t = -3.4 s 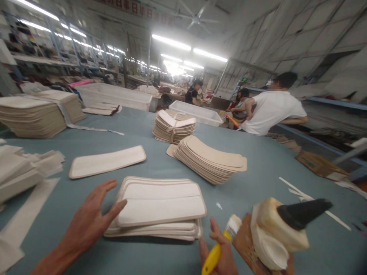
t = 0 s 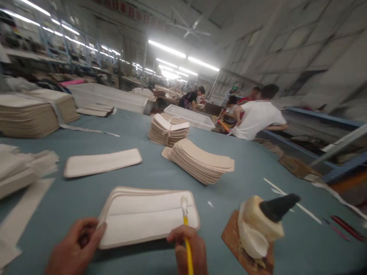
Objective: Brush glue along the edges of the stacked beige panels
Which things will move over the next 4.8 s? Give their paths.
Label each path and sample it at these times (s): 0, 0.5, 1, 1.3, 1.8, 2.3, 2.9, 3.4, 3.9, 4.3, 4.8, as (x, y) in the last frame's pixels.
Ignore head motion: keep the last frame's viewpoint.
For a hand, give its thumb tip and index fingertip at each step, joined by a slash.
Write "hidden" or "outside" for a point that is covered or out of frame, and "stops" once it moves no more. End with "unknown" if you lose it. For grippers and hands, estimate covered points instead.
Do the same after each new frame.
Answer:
yellow-handled glue brush: (186, 229) (152, 216) (132, 213) (142, 213) (194, 210) (206, 207) (124, 223) (172, 221) (211, 220) (206, 216) (147, 213)
left hand: (104, 226)/(96, 230) (103, 233)/(96, 238) (104, 232)/(102, 235) (103, 232)/(102, 235) (107, 232)/(107, 231) (107, 232)/(105, 231) (103, 235)/(102, 232) (105, 236)/(100, 231) (103, 234)/(98, 229) (104, 235)/(101, 230) (101, 236)/(102, 231)
right hand: (177, 248)/(171, 235) (154, 205)/(151, 217) (128, 205)/(130, 218) (139, 206)/(139, 215) (191, 202)/(191, 212) (202, 197)/(203, 209) (122, 215)/(121, 224) (169, 217)/(168, 224) (207, 214)/(207, 221) (203, 210)/(205, 216) (142, 206)/(144, 215)

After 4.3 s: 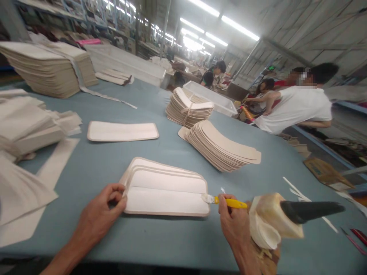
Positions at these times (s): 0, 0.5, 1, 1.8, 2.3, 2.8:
yellow-handled glue brush: (224, 201) (167, 187) (149, 186) (164, 183) (230, 194) (222, 211)
right hand: (222, 195)/(220, 200) (163, 180)/(162, 188) (147, 181)/(146, 189) (168, 176)/(164, 183) (232, 187)/(224, 194) (221, 205)/(214, 207)

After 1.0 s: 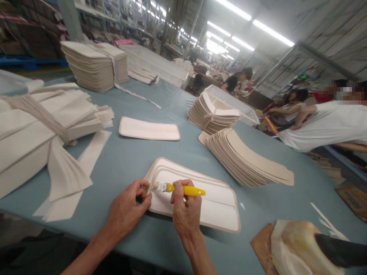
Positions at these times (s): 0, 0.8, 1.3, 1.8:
yellow-handled glue brush: (178, 189) (192, 189) (261, 213) (254, 232)
right hand: (177, 183)/(173, 191) (197, 182)/(191, 187) (266, 207)/(253, 211) (254, 224)/(243, 224)

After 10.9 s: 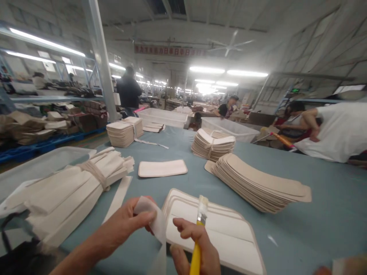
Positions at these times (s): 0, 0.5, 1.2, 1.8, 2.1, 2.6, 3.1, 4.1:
yellow-handled glue brush: (198, 237) (203, 246) (208, 258) (198, 245) (195, 225) (195, 218) stops
white fabric strip: (159, 233) (177, 254) (189, 257) (181, 237) (179, 226) stops
left hand: (162, 214)/(154, 221) (168, 233)/(162, 248) (189, 250)/(191, 263) (184, 235)/(184, 243) (169, 230)/(169, 225) (167, 234)/(171, 229) (167, 233)/(172, 226) (170, 228)/(174, 218)

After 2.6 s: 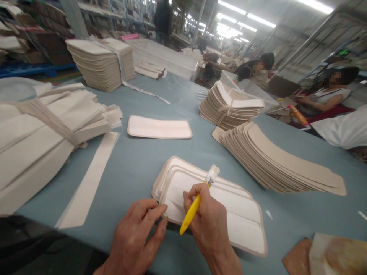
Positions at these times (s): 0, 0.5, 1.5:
left hand: (160, 215)/(166, 209) (160, 214)/(168, 205) (165, 208)/(171, 195)

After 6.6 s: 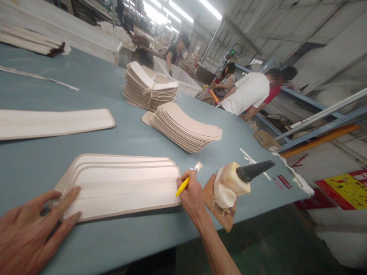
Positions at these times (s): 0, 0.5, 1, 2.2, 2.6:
right hand: (180, 180)/(182, 180) (182, 183)/(181, 180) (175, 186)/(180, 181) (180, 185)/(179, 180) (178, 181)/(179, 181)

